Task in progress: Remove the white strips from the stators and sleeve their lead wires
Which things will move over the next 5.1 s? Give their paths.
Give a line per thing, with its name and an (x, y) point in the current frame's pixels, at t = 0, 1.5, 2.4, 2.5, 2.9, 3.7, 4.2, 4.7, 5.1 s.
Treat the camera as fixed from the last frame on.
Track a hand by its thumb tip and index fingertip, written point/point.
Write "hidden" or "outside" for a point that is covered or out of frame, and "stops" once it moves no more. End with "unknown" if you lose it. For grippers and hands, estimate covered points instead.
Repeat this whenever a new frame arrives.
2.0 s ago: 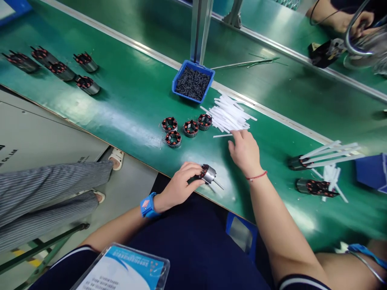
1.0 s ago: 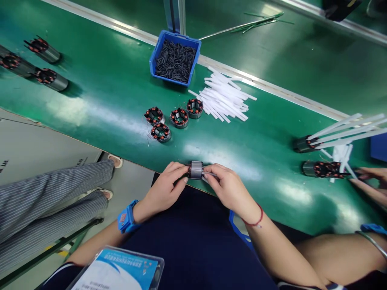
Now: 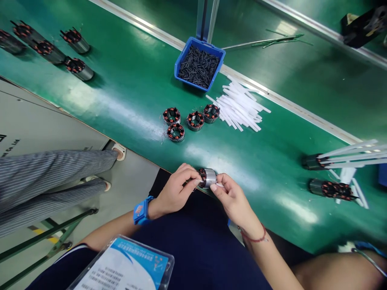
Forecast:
metal stator with copper windings: (207, 178) (205, 172) (205, 174) (204, 175) (205, 176) (208, 173) (208, 174) (205, 168) (204, 168)
white strip: hidden (229, 119) (219, 183) (218, 183) (214, 184) hidden hidden hidden hidden
white strip: hidden hidden hidden hidden hidden hidden hidden (227, 120) (252, 141)
left hand: (198, 179)/(201, 183) (201, 179)/(200, 179) (195, 181)/(203, 173) (191, 179)/(202, 175) (195, 178)/(201, 178) (208, 182)/(205, 178) (206, 182)/(203, 180) (202, 175)/(200, 176) (201, 174)/(200, 173)
right hand: (212, 184)/(213, 186) (236, 124)/(234, 124) (215, 183)/(212, 181) (212, 183)/(210, 181) (212, 186)/(208, 185) (214, 185)/(210, 183) (225, 187)/(215, 176) (235, 127)/(233, 127) (253, 147)/(251, 142)

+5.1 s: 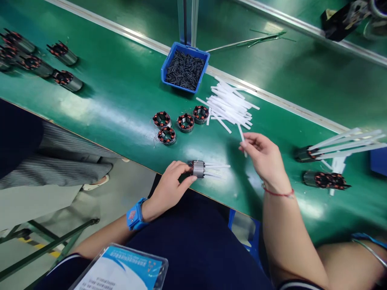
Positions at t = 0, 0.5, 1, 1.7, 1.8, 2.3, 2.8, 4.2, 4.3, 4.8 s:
metal stator with copper windings: (197, 168) (196, 169) (197, 169) (198, 171) (197, 171) (197, 169) (213, 179) (298, 166) stops
metal stator with copper windings: (167, 135) (167, 135) (167, 135) (167, 135) (167, 135) (167, 135) (167, 135) (197, 171) stops
white strip: (242, 139) (215, 174) (208, 173) hidden hidden hidden hidden hidden hidden hidden
white strip: hidden hidden hidden hidden hidden hidden hidden (216, 178) (212, 179) (207, 176)
left hand: (194, 175)/(193, 174) (192, 178)/(193, 174) (188, 175)/(193, 173) (187, 176)/(190, 179) (186, 177)/(189, 180) (195, 178)/(192, 176) (209, 176)/(210, 182) (192, 170)/(193, 170) (191, 172)/(193, 171) (185, 174)/(192, 174)
right hand: (243, 144)/(241, 140) (216, 176)/(212, 175) (208, 174)/(202, 174) (200, 175)/(201, 177) (200, 175)/(200, 177) (207, 179)/(198, 174) (213, 196)/(227, 169) (225, 184)/(218, 181) (220, 184)/(213, 181) (205, 178)/(200, 179)

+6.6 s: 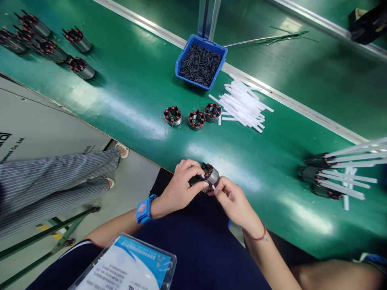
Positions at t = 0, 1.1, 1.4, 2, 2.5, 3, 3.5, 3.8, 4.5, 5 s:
metal stator with copper windings: (210, 174) (202, 167) (201, 167) (199, 167) (195, 169) (194, 169) (194, 168) (197, 170) (204, 169) (204, 167)
white strip: hidden (233, 117) (226, 156) (209, 171) hidden hidden hidden hidden hidden hidden
white strip: hidden hidden (232, 122) (232, 122) (232, 122) (232, 122) (232, 122) (232, 122) (230, 120) (221, 174)
left hand: (206, 181)/(205, 179) (199, 173)/(197, 173) (196, 174)/(195, 170) (197, 177)/(193, 175) (184, 171)/(188, 168) (187, 172)/(191, 176) (195, 175)/(192, 174) (196, 178)/(193, 177) (199, 175)/(197, 175) (196, 175)/(198, 166)
right hand: (215, 190)/(218, 195) (240, 123)/(237, 123) (234, 163)/(231, 159) (212, 172)/(207, 175) (201, 170)/(202, 175) (199, 173)/(198, 177) (203, 177)/(199, 178) (210, 182)/(199, 177) (232, 127)/(229, 126) (230, 180)/(226, 178)

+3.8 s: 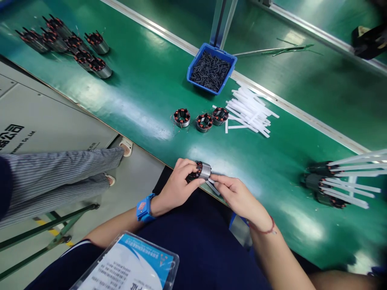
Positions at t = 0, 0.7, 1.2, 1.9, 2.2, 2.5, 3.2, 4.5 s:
metal stator with copper windings: (204, 171) (210, 170) stops
white strip: (238, 126) (237, 124) (226, 176) (221, 176) hidden hidden hidden hidden
left hand: (203, 178)/(199, 177) (205, 176)/(203, 175) (203, 175)/(205, 167) (202, 173)/(206, 176) (202, 173)/(206, 174) (198, 177)/(203, 177) (206, 180)/(204, 176) (205, 179)/(207, 177)
right hand: (216, 183)/(205, 178) (239, 131)/(235, 131) (235, 182)/(231, 181) (215, 182)/(213, 179) (214, 177)/(217, 181) (211, 180)/(215, 184) (214, 184)/(211, 186) (244, 126)/(241, 127)

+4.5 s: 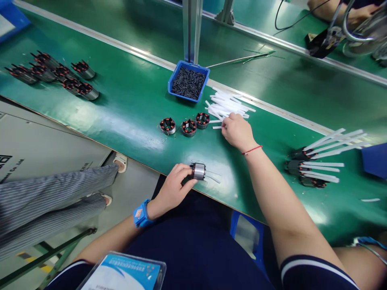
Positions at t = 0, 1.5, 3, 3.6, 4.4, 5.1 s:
white strip: (219, 118) (214, 174) hidden hidden hidden hidden
white strip: hidden hidden hidden (220, 129) (208, 179) (210, 181)
right hand: (224, 126)/(223, 128) (211, 176)/(208, 176) (213, 178)/(203, 174) (226, 136)/(225, 137) (212, 180)/(204, 180) (202, 180)/(202, 182)

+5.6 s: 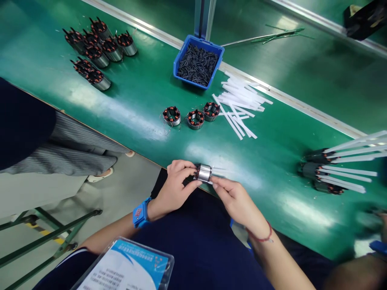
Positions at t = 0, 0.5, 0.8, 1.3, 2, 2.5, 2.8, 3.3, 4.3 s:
metal stator with copper windings: (204, 172) (206, 173) (206, 174) (208, 174) (206, 175) (205, 176) (206, 177) (199, 168) (321, 175)
white strip: hidden (225, 112) (231, 116) (226, 180) (217, 181) (193, 179) hidden hidden hidden
left hand: (199, 180)/(199, 176) (201, 180)/(201, 176) (202, 180)/(200, 177) (199, 181)/(199, 175) (195, 176)/(199, 177) (200, 182)/(198, 178) (202, 185)/(199, 181) (197, 174)/(196, 169) (200, 138)/(201, 135)
right hand: (213, 185)/(202, 178) (233, 127)/(233, 125) (242, 130)/(237, 128) (242, 186)/(233, 182) (210, 184)/(207, 184) (211, 183)/(205, 181) (219, 190)/(205, 185) (239, 188)/(227, 173) (267, 153)/(287, 132)

